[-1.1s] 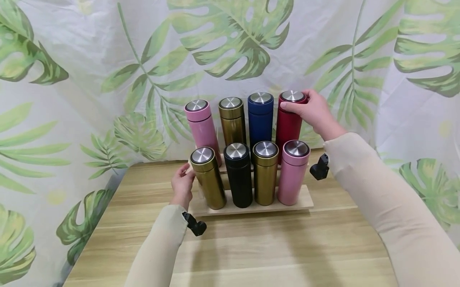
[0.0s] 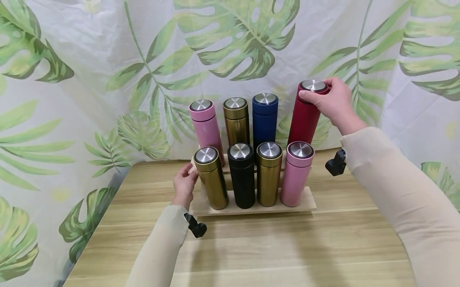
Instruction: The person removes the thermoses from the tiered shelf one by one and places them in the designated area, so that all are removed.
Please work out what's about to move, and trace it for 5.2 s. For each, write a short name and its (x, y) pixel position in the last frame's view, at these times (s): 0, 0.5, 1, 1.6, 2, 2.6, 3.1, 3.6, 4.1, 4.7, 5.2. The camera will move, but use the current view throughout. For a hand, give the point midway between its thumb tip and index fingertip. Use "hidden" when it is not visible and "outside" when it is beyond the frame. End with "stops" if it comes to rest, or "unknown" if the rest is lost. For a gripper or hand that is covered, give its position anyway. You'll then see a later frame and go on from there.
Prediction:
red thermos: (305, 117) (325, 118) (339, 125) (347, 137) (341, 146) (331, 156) (331, 157) (341, 142) stops
right hand: (300, 91) (320, 88) (338, 93) (343, 111) (337, 122) (325, 136) (323, 138) (333, 114) (316, 101) (289, 97) (271, 99)

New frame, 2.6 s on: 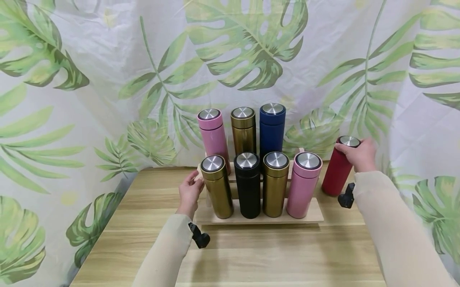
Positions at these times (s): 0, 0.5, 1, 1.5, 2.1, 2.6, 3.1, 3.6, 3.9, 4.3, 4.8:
red thermos: (339, 167) (339, 168) (349, 153) stops
right hand: (333, 145) (331, 147) (341, 123) (324, 111) (297, 107) (278, 108) (270, 109) (263, 110) (263, 111) (264, 113) (271, 113)

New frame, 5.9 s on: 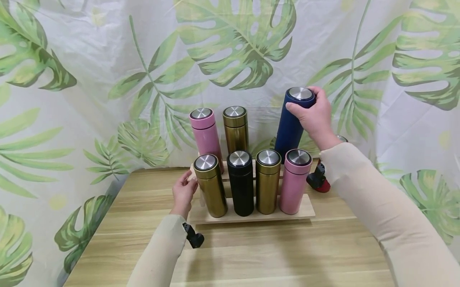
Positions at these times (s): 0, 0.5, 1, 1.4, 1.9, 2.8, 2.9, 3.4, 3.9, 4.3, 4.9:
blue thermos: (292, 124) (308, 124) (326, 128) (342, 133) (359, 145) (365, 160) (365, 162) (356, 168) (354, 170) (353, 170) (352, 174)
right hand: (288, 97) (305, 94) (323, 95) (343, 100) (365, 112) (371, 135) (369, 137) (358, 145) (355, 148) (356, 148) (358, 124)

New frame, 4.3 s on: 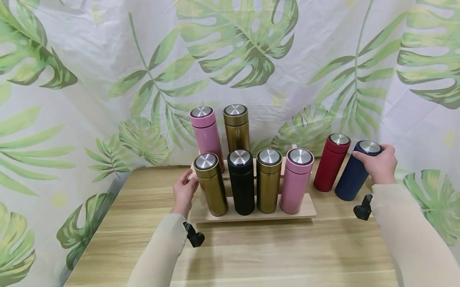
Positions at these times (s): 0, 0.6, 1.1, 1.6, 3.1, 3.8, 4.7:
gold thermos: (236, 131) (236, 131) (236, 131) (236, 131) (236, 131) (237, 131) (247, 128)
right hand: (358, 148) (361, 123) (343, 102) (313, 94) (233, 112) (228, 120) (239, 112)

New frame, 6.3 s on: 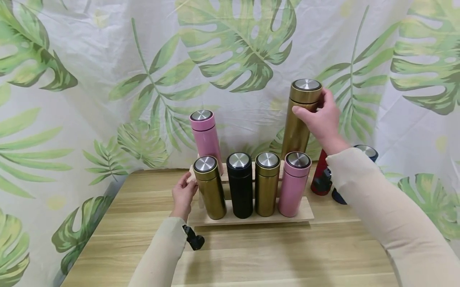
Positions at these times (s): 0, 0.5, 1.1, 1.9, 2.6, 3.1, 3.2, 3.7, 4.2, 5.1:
gold thermos: (300, 120) (320, 123) (338, 135) (339, 158) (332, 173) (324, 177) (322, 177) (322, 180) (322, 180) (323, 175)
right hand: (294, 99) (315, 100) (335, 109) (339, 139) (328, 158) (320, 162) (318, 163) (316, 164) (318, 164) (326, 130)

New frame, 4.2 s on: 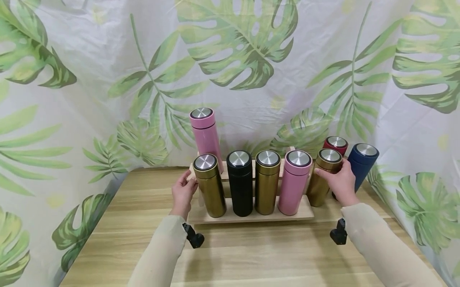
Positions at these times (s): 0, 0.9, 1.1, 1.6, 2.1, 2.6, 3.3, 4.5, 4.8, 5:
right hand: (318, 163) (326, 129) (321, 120) (290, 109) (257, 107) (232, 111) (209, 113) (195, 117) (196, 118) (200, 112)

